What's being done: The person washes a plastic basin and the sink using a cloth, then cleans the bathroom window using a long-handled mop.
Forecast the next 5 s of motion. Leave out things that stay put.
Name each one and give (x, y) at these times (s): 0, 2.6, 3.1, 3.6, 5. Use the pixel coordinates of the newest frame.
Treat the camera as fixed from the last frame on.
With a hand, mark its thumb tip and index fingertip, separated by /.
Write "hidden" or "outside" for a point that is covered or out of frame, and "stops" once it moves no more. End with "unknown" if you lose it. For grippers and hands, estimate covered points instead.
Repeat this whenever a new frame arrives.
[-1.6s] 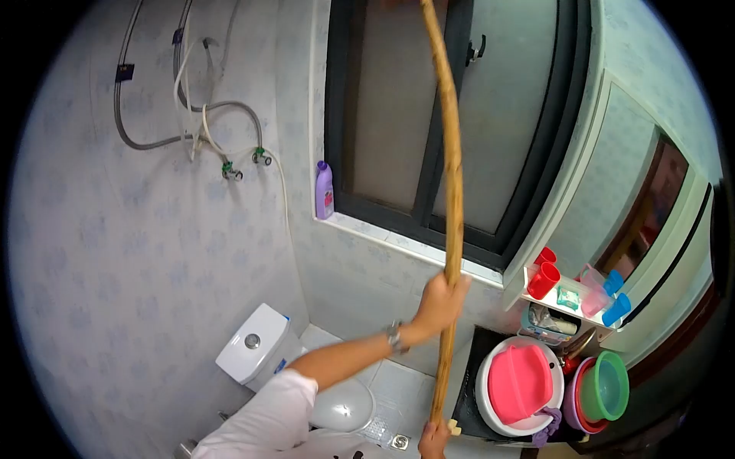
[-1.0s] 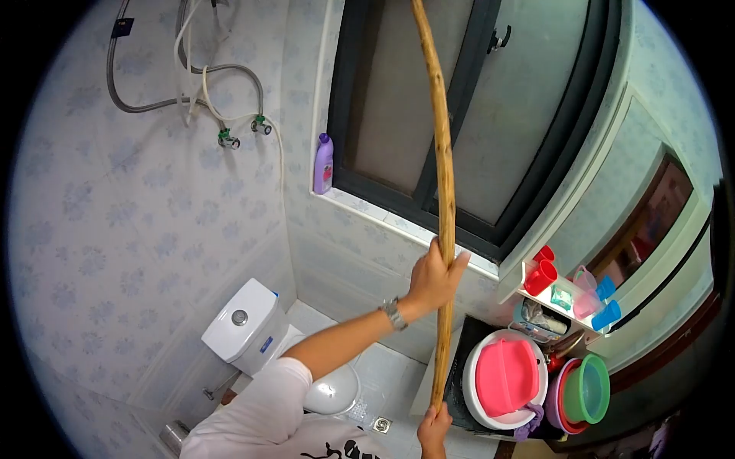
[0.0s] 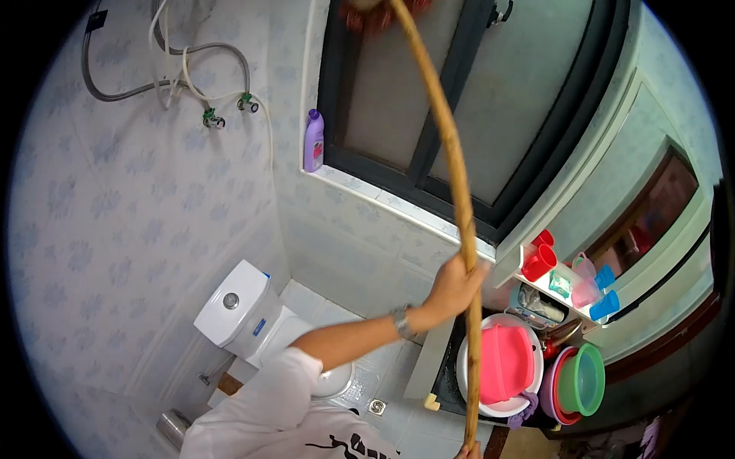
wooden-handled mop with reddish strings: (458, 184) hidden (419, 190) hidden (480, 101)

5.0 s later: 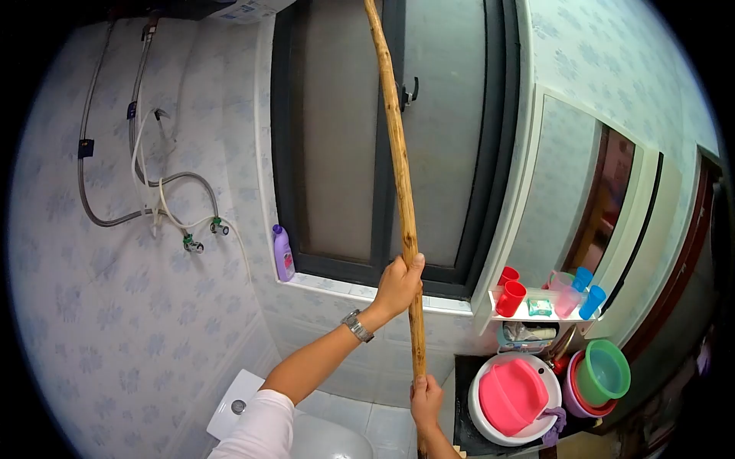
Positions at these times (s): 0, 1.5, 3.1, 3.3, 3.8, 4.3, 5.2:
wooden-handled mop with reddish strings: (403, 189) (435, 209) (392, 279) (392, 252) (377, 290) (395, 322) (399, 356)
left hand: (422, 253)/(416, 267) (462, 280)/(463, 303) (424, 368)/(421, 383) (409, 316)/(414, 333) (410, 379)/(410, 398) (440, 402)/(437, 420) (453, 410)/(452, 422)
right hand: (422, 373)/(416, 387) (458, 450)/(453, 455) outside (442, 455)/outside outside outside outside

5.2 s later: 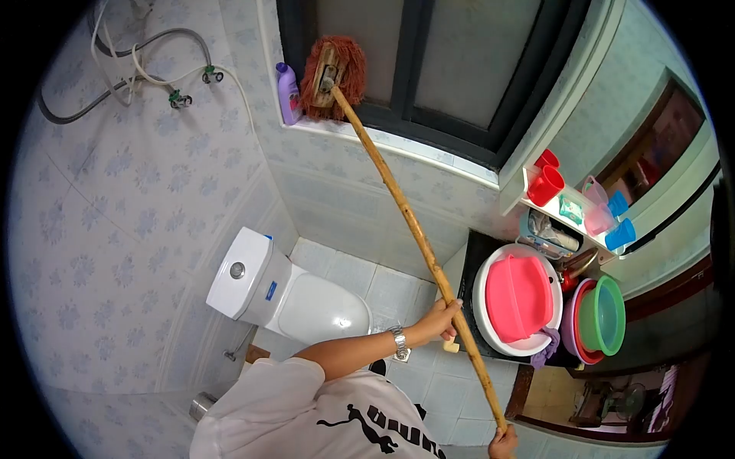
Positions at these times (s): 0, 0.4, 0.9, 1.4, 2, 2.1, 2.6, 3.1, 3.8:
wooden-handled mop with reddish strings: (411, 218) (429, 229) (478, 203) (492, 217) (483, 229) (489, 206) (479, 164) (464, 115) (414, 112)
left hand: (460, 300)/(456, 313) (483, 304)/(480, 317) (538, 302)/(534, 314) (553, 309)/(550, 322) (547, 313)/(544, 327) (553, 303)/(550, 316) unknown
right hand: (499, 429)/(504, 426) (526, 430)/(530, 431) (561, 430)/(565, 432) (577, 435)/(582, 435) (582, 437)/(585, 437) (585, 433)/(587, 435) unknown

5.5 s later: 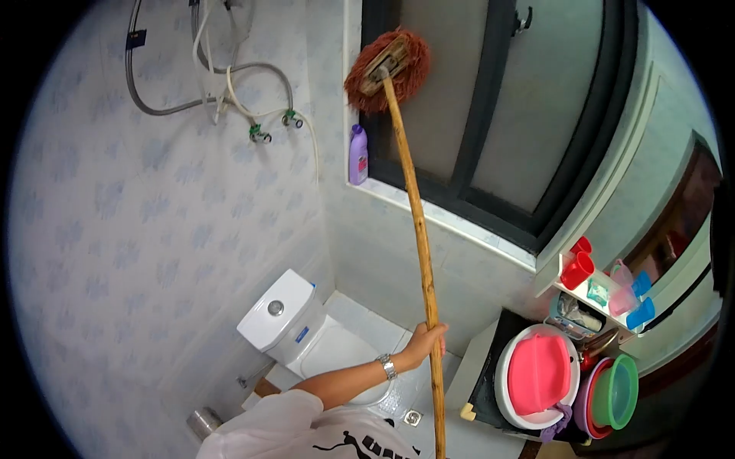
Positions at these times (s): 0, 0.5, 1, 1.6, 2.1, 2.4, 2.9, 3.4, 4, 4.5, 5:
wooden-handled mop with reddish strings: (419, 224) hidden hidden (607, 133) (569, 214) (569, 225) (584, 195) (622, 227) (646, 329) (608, 326) (590, 340)

